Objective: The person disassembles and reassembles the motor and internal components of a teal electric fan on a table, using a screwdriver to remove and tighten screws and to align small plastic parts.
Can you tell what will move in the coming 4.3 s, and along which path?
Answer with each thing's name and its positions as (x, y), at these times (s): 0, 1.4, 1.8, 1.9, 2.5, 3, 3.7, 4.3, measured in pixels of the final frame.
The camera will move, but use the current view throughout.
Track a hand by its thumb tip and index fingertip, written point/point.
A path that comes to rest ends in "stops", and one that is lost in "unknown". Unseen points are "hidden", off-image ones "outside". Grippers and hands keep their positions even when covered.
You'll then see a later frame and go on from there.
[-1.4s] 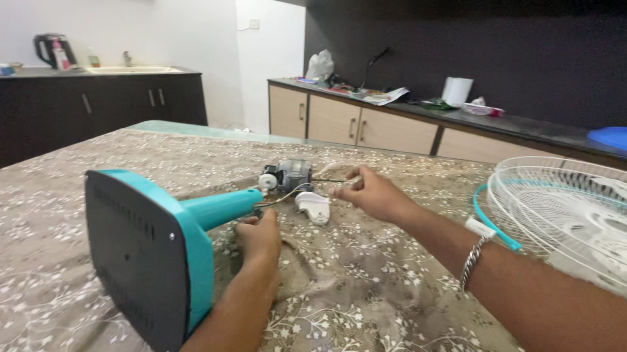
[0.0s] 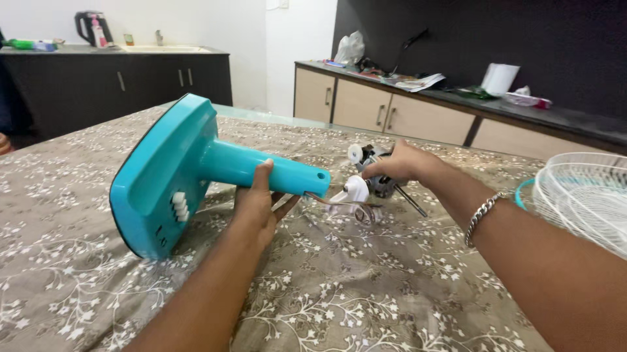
teal fan base with stand: (191, 171) (203, 206) (198, 204) (199, 204) (201, 205) (185, 201) (175, 203) (180, 206)
fan motor assembly with white cam and bracket: (377, 174) (379, 226) (375, 227) (374, 225) (377, 227) (379, 232) (352, 191) (367, 237)
left hand: (271, 162)/(267, 164) (259, 203)/(252, 207) (261, 202)/(255, 206) (258, 200)/(255, 205) (252, 192)/(254, 200) (231, 188)/(242, 194) (225, 178)/(223, 179) (209, 200)/(213, 194)
right hand: (364, 177)/(397, 149) (355, 230)/(409, 213) (370, 195)/(394, 215) (374, 186)/(385, 207) (366, 199)/(374, 227) (364, 199)/(360, 217) (346, 198)/(346, 163) (378, 259)/(366, 229)

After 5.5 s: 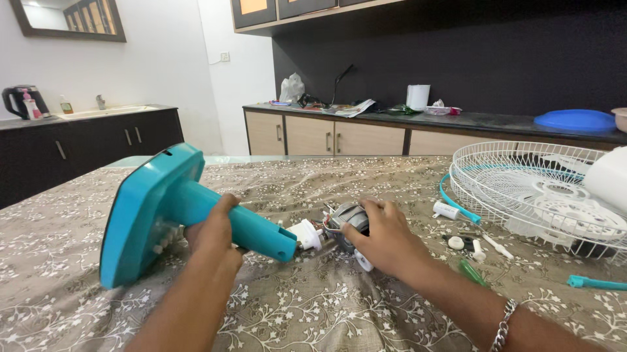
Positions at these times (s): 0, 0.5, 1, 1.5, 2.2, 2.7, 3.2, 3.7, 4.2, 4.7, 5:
teal fan base with stand: (171, 210) (147, 232) (139, 241) (139, 241) (137, 240) (146, 230) (141, 235) stops
fan motor assembly with white cam and bracket: (351, 228) (355, 223) (351, 222) (345, 216) stops
white plastic locking knob: hidden (267, 222) (267, 222) (267, 222) (261, 236) (270, 232) (263, 236) (265, 237) (267, 237) (262, 237) (265, 231)
left hand: (237, 202)/(217, 210) (203, 231)/(204, 223) (252, 224)/(265, 236) (271, 244)/(278, 213) (270, 268)/(257, 222) (238, 278)/(235, 231) (229, 281)/(238, 234) (237, 296)/(247, 237) (238, 297)/(244, 237) (246, 287)/(243, 233) (267, 279)/(240, 236)
right hand: (345, 227)/(366, 202) (350, 218)/(365, 197) (342, 219)/(358, 193) (338, 209)/(346, 190) (281, 214)/(297, 216) (270, 220)/(276, 215) (263, 228)/(284, 233) (262, 237)/(285, 242) (268, 241)/(258, 242) (263, 244)/(249, 250) (263, 250)/(275, 226)

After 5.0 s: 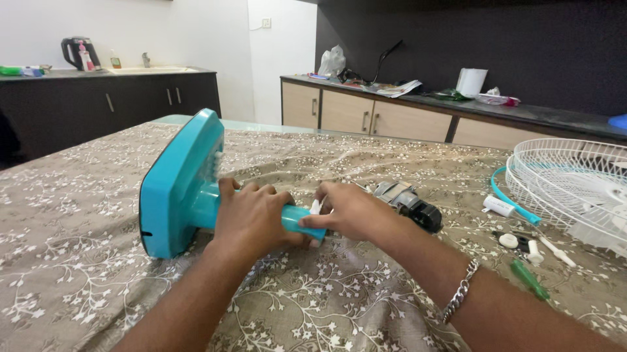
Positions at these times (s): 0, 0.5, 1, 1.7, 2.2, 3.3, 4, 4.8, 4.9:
fan motor assembly with white cam and bracket: (407, 205) (407, 205) (407, 205) (407, 205) (419, 212) (428, 207) stops
white plastic locking knob: (315, 206) (316, 207) (400, 168) (576, 270) hidden (594, 276) stops
left hand: (312, 256)/(286, 208) (317, 255)/(288, 208) (317, 208)/(288, 200) (324, 200)/(346, 194) (344, 190)/(341, 183) (404, 233)/(422, 189) (411, 219)/(413, 203) (415, 218)/(423, 193) (416, 219)/(422, 196)
right hand: (308, 226)/(321, 202) (305, 222)/(319, 207) (391, 152)/(382, 167) (567, 279)/(575, 264) (518, 245)/(522, 237) (440, 229)/(444, 232) (436, 206)/(435, 204) (439, 219)/(439, 209) (435, 219)/(430, 216)

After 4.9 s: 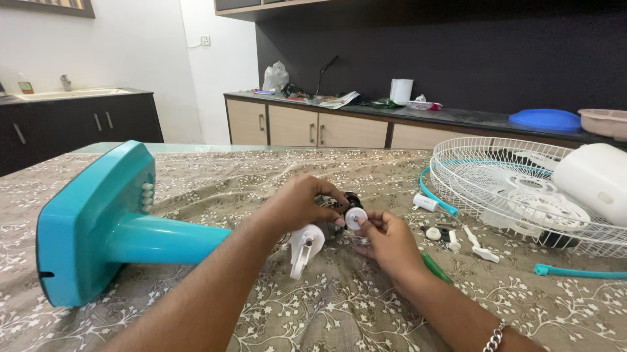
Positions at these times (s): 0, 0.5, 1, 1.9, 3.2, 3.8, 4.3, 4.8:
fan motor assembly with white cam and bracket: (338, 216) (328, 220) (332, 215) (327, 212) stops
flat black plastic link: (444, 235) (444, 235) (444, 235) (444, 235) (444, 235) (444, 235) (444, 235) (424, 229)
left hand: (341, 226)/(345, 203) (333, 224)/(334, 205) (335, 216)/(330, 203) (338, 224)/(347, 188) (336, 220)/(340, 187) stops
right hand: (363, 223)/(359, 221) (355, 217)/(354, 215) (356, 214)/(355, 212) (360, 215)/(356, 210) (460, 240)/(453, 240) (470, 237)/(455, 227) (454, 237)/(450, 232) (431, 238)/(438, 226)

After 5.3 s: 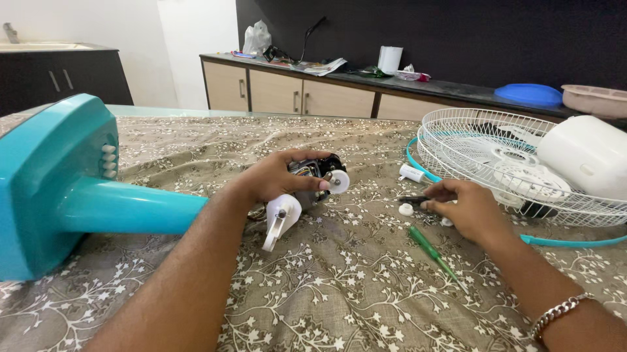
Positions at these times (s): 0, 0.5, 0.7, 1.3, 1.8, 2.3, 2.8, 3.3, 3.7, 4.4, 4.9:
small metal screw: hidden hidden hidden hidden (414, 215) (380, 188) (355, 172) (329, 175) (332, 178) stops
left hand: (327, 192)/(330, 156) (325, 190)/(329, 155) (325, 190)/(328, 156) (324, 190)/(328, 156) (325, 191)/(329, 157) (326, 190)/(329, 157) (331, 188)/(327, 177) (321, 181)/(325, 176) (321, 185)/(328, 175) (324, 190)/(328, 181) (325, 193)/(327, 184)
right hand: (426, 207)/(429, 195) (443, 220)/(446, 216) (454, 217)/(455, 203) (425, 221)/(422, 217) (416, 219)/(421, 218) (385, 191)/(385, 190) (360, 174)/(363, 173) (340, 179)/(335, 174) (341, 177)/(337, 173) (337, 179)/(335, 176) (338, 178)/(348, 172)

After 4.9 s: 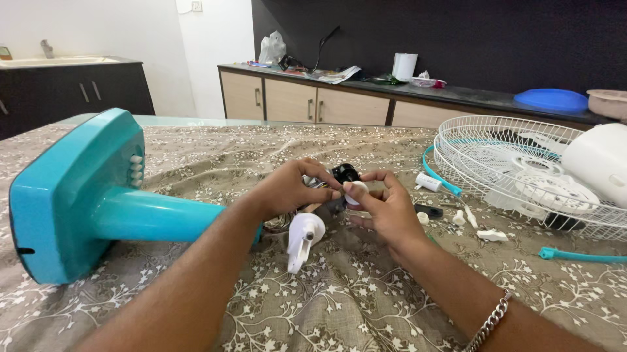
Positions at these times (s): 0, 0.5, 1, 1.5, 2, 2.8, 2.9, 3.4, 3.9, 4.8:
fan motor assembly with white cam and bracket: (331, 192) (329, 207) (324, 200) (325, 204) (324, 203) (324, 203) (324, 205) (324, 206) (321, 206) (325, 201)
left hand: (336, 199)/(338, 191) (342, 202)/(331, 199) (337, 186)/(334, 183) (337, 191)/(338, 186) (337, 188)/(335, 184) (341, 190)/(346, 177) (343, 191)/(346, 178) (340, 195)/(341, 187) (339, 202)/(335, 186) (340, 192)/(322, 177)
right hand: (349, 185)/(359, 179) (352, 189)/(360, 191) (360, 190)/(359, 184) stops

